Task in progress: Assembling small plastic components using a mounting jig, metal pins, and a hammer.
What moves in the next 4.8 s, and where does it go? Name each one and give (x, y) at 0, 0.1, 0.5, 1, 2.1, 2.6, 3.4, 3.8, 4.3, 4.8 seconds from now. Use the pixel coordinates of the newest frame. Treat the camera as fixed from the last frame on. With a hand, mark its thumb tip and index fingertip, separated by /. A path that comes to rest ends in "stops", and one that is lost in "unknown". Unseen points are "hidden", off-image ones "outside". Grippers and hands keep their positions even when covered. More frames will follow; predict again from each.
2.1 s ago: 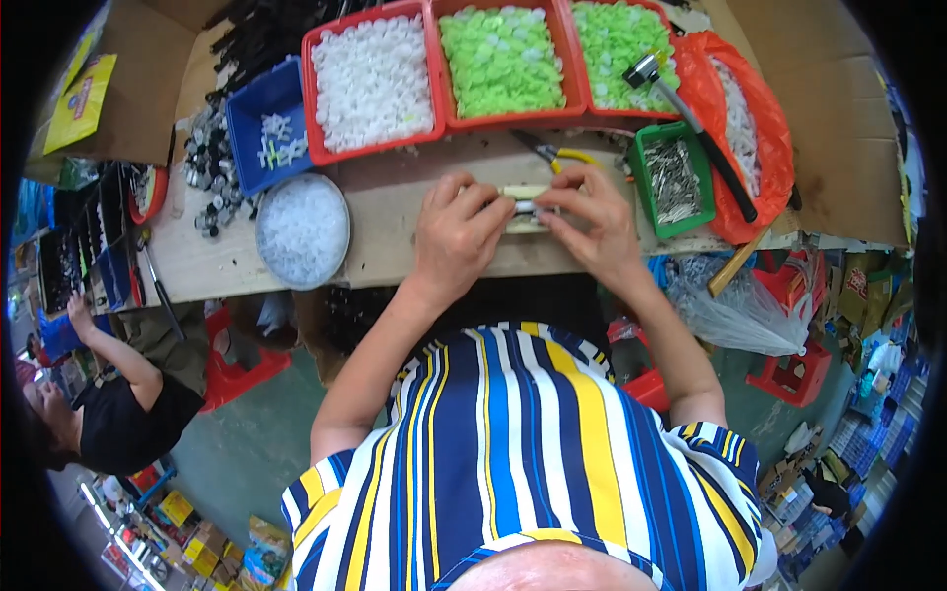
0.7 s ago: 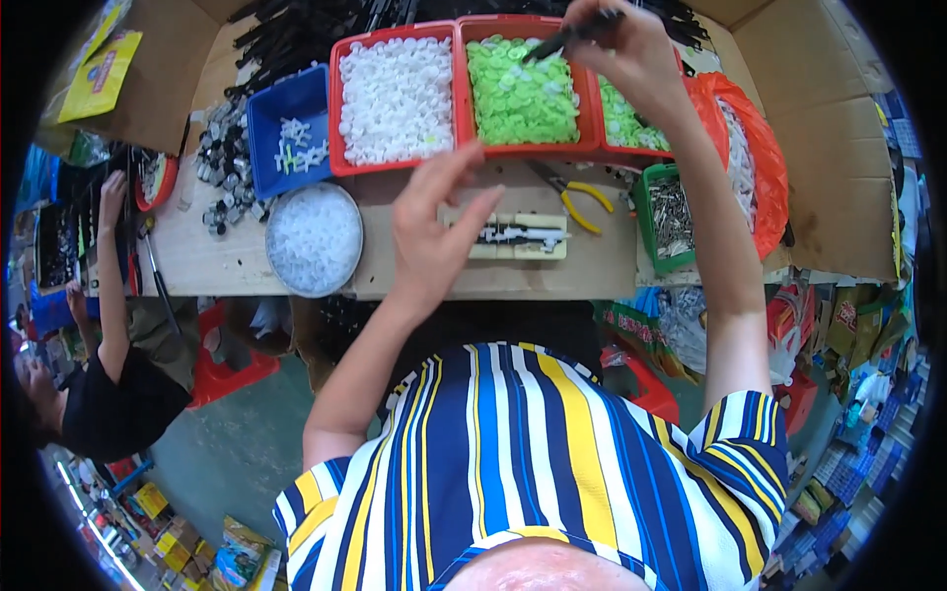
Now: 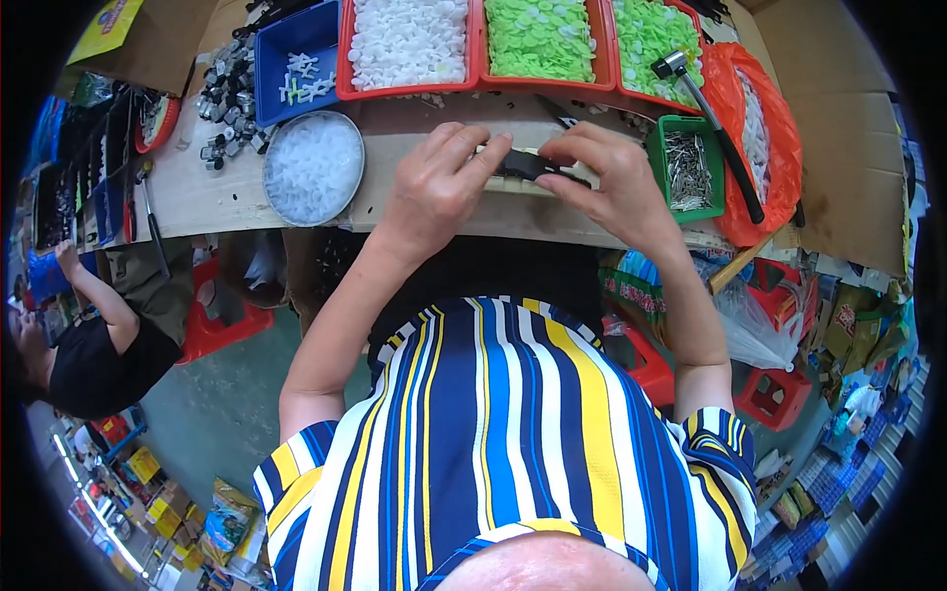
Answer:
hammer with yellow face and black grip: (713, 123) (713, 123) (713, 123) (713, 123) (610, 200) (576, 173) (611, 207) (626, 214) (682, 152) (704, 114)
black plastic cover shell: (530, 165) (524, 168) (509, 165) (528, 163) (522, 164) (522, 164) (522, 164) (522, 164) (522, 164) (536, 157)
left hand: (475, 169)/(502, 137) (467, 171)/(485, 131) (434, 166)/(436, 128) (502, 187)/(517, 165) (506, 182)/(515, 163) (513, 209)/(529, 177) (483, 204)/(498, 169) (514, 188)/(524, 164) (512, 186)/(521, 165) (516, 176)/(533, 144)
right hand: (547, 180)/(551, 151) (541, 185)/(545, 156) (530, 181)/(532, 154) (548, 166)/(553, 140) (600, 195)/(599, 162) (566, 166)/(560, 126) (573, 195)/(566, 151) (604, 200)/(605, 160) (663, 133)/(667, 104) (610, 156)/(616, 141)

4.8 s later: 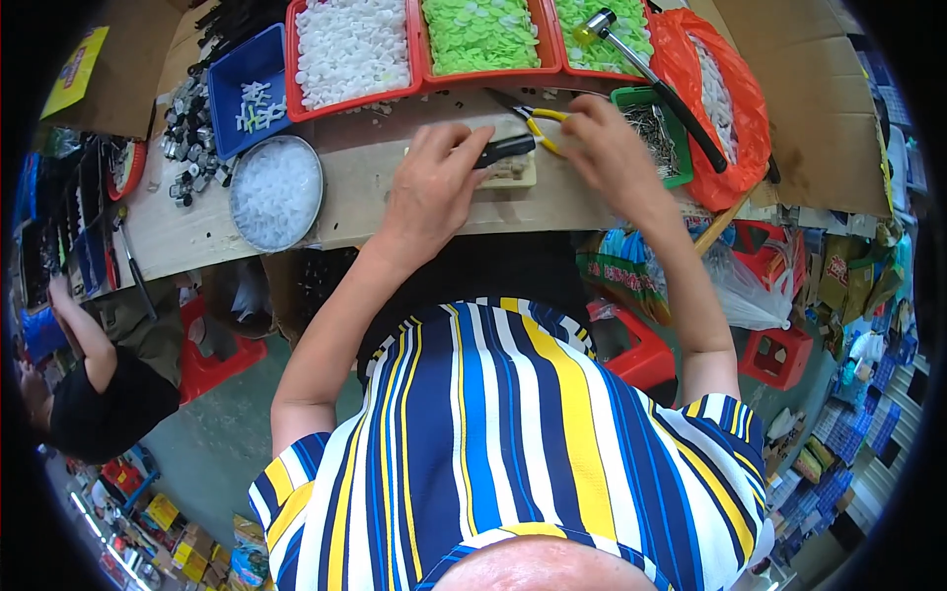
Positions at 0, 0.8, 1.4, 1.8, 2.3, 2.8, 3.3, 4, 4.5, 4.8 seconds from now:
yellow-handled pliers: (533, 117) (550, 164) (542, 220) (530, 171) (539, 128) stops
black plastic cover shell: (493, 151) (475, 160) (461, 243) (362, 299) hidden hidden hidden hidden hidden hidden
black plastic housing with gears: (496, 157) (480, 163) (467, 246) (366, 299) hidden hidden hidden hidden hidden hidden
black plastic base shell: hidden hidden hidden hidden hidden hidden (433, 78) (472, 161) (470, 161) (464, 162)
left hand: (475, 173)/(487, 138) (492, 168)/(478, 156) (479, 203)/(484, 247) (394, 270)/(390, 290) (250, 64)/(249, 54) (209, 32)/(203, 31) (357, 89)/(370, 96) (214, 191)/(221, 169) (212, 192)/(211, 178) (241, 189)/(244, 156)
right hand: (570, 140)/(574, 124) (571, 193)/(557, 178) (557, 229)/(555, 223) (547, 199)/(541, 178) (569, 161)/(560, 134) (558, 170)/(554, 130) (481, 112)/(464, 92) (496, 179)/(489, 165) (498, 183)/(481, 164) (462, 175)/(450, 148)

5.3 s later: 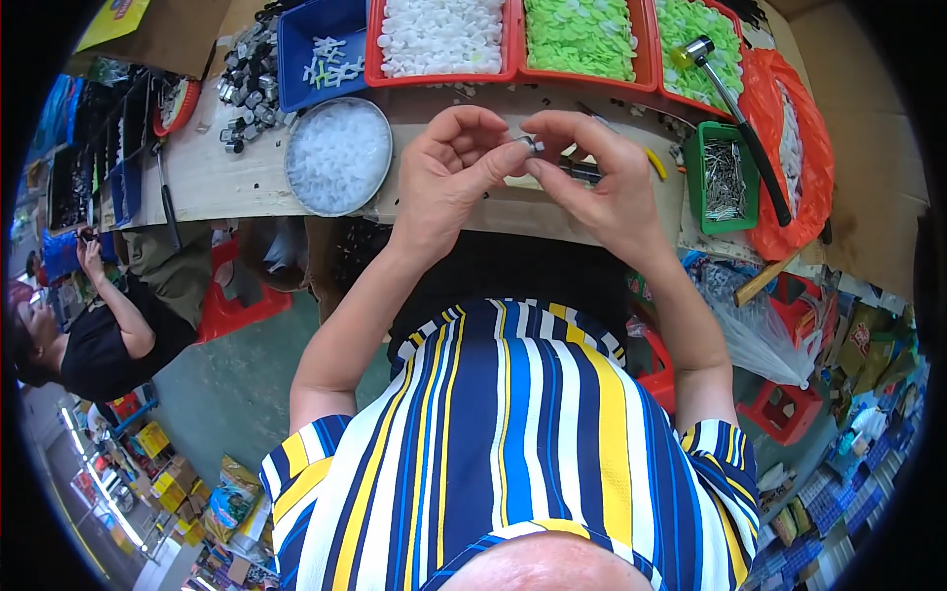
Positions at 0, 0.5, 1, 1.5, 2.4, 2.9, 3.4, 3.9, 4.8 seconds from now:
small silver and black motor: (530, 145) (510, 157) stops
white plastic gear: hidden hidden hidden hidden hidden (566, 110) (598, 151) (590, 151) (528, 161)
thin metal pin: hidden hidden hidden hidden (718, 159) (693, 151) (612, 151) (585, 162) (534, 166)
left hand: (510, 144)/(509, 132) (500, 145)/(500, 144) (502, 174)/(503, 155) (497, 181)/(500, 152) (486, 9)/(473, 1) (546, 94)/(557, 110) (576, 134)/(584, 150) (563, 143)/(571, 157) (521, 201)/(528, 173)
right hand: (529, 172)/(528, 129) (521, 176)/(522, 146) (513, 171)/(518, 150) (635, 156)/(640, 135) (720, 163)/(725, 165) (699, 151)/(705, 151) (610, 150)/(632, 143) (592, 167)/(611, 156) (544, 163)/(551, 155)

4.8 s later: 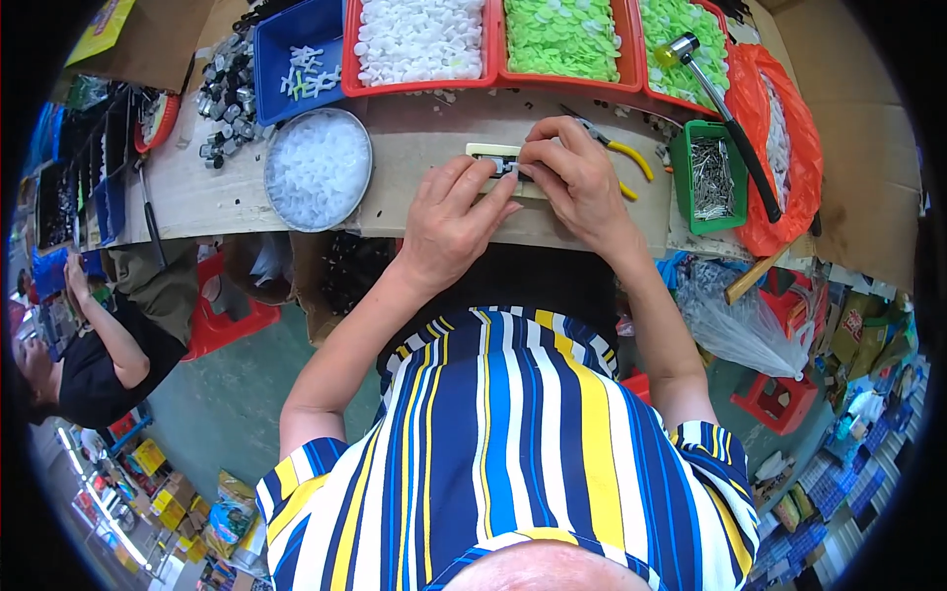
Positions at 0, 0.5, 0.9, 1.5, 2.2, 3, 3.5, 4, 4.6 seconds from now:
green plastic gear: hidden hidden hidden (615, 41) (603, 137) (598, 144) (580, 145) (581, 151) (570, 154)
thin metal pin: hidden hidden hidden hidden (615, 137) (601, 149) (583, 157) (581, 162) (573, 159)
left hand: (505, 207)/(511, 179) (515, 202)/(509, 178) (562, 79)/(557, 66) (608, 50)/(605, 41) (591, 129)/(594, 128) (586, 140)/(590, 141) (567, 135)/(571, 139) (570, 141)/(573, 146) (554, 146)/(559, 160)
right hand: (527, 168)/(534, 160) (590, 160)/(596, 148) (706, 178)/(711, 166) (702, 163)/(704, 156) (620, 151)/(627, 137) (611, 158)/(615, 144) (595, 156)/(598, 143) (592, 158)/(594, 146) (579, 166)/(589, 153)

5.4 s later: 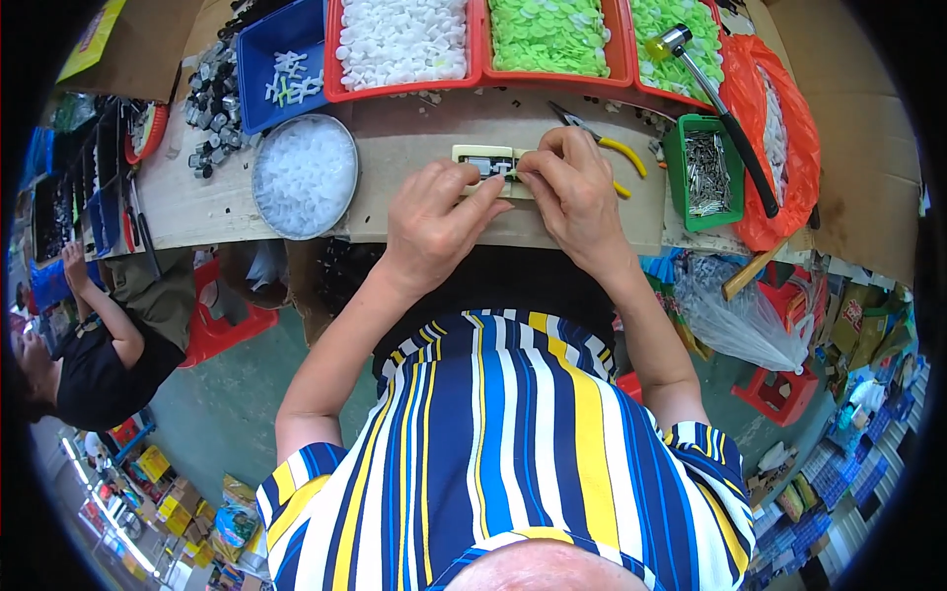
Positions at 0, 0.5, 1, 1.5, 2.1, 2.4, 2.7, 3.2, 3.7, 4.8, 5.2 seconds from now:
small whitish plastic gear: hidden hidden hidden hidden hidden (651, 103) (621, 116) (612, 125) (607, 142) (534, 170) (514, 173)
thin metal pin: hidden hidden hidden hidden hidden (671, 116) (629, 125) (616, 129) (615, 145) (538, 164) (514, 163)
left hand: (495, 207)/(495, 180) (492, 203)/(503, 176) (478, 213)/(503, 179) (530, 187)/(544, 165) (667, 76)/(654, 73) (640, 99)/(635, 94) (606, 116)/(604, 107) (596, 124)/(599, 115) (593, 133)/(587, 144) (524, 184)/(524, 145) (507, 205)/(513, 179)
right hand: (526, 176)/(531, 169) (528, 178)/(531, 173) (560, 181)/(561, 165) (697, 175)/(701, 166) (702, 173)/(706, 169) (680, 144)/(686, 135) (634, 141)/(641, 130) (625, 145)/(631, 134) (626, 154)/(628, 139) (549, 176)/(556, 169) (540, 177)/(542, 172)

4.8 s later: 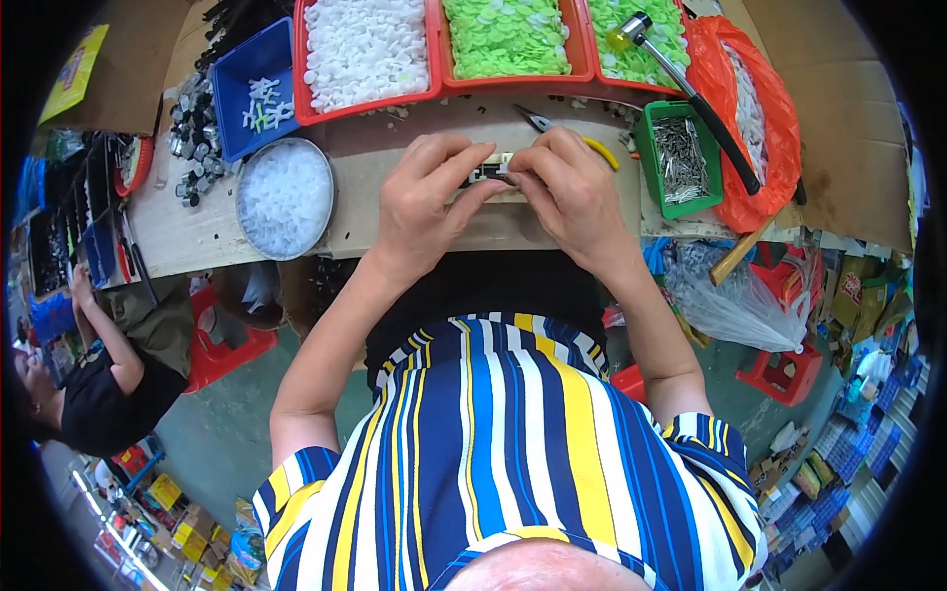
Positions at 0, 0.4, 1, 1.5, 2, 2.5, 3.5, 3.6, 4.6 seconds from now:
small whitish plastic gear: (502, 173) (483, 178) hidden hidden hidden hidden hidden hidden hidden
thin metal pin: (505, 167) (482, 168) hidden hidden hidden hidden hidden hidden hidden
small translucent plastic piece: hidden hidden hidden hidden hidden hidden (274, 151) (277, 150) (449, 154)
long white plastic lever: hidden hidden hidden hidden hidden hidden (757, 111) (754, 113) (486, 159)
left hand: (494, 188)/(489, 150) (480, 210)/(483, 184) (475, 210)/(485, 186) (474, 210)/(482, 186) (296, 116)/(298, 102) (298, 97)/(301, 79) (262, 155)/(259, 144) (263, 156)/(259, 147) (432, 152)/(431, 136)
right hand: (517, 177)/(523, 170) (510, 179)/(511, 174) (500, 193)/(495, 178) (719, 117)/(718, 104) (746, 118)/(745, 105) (758, 125)/(760, 114) (756, 118)/(759, 103) (751, 120)/(754, 103) (515, 173)/(514, 145)

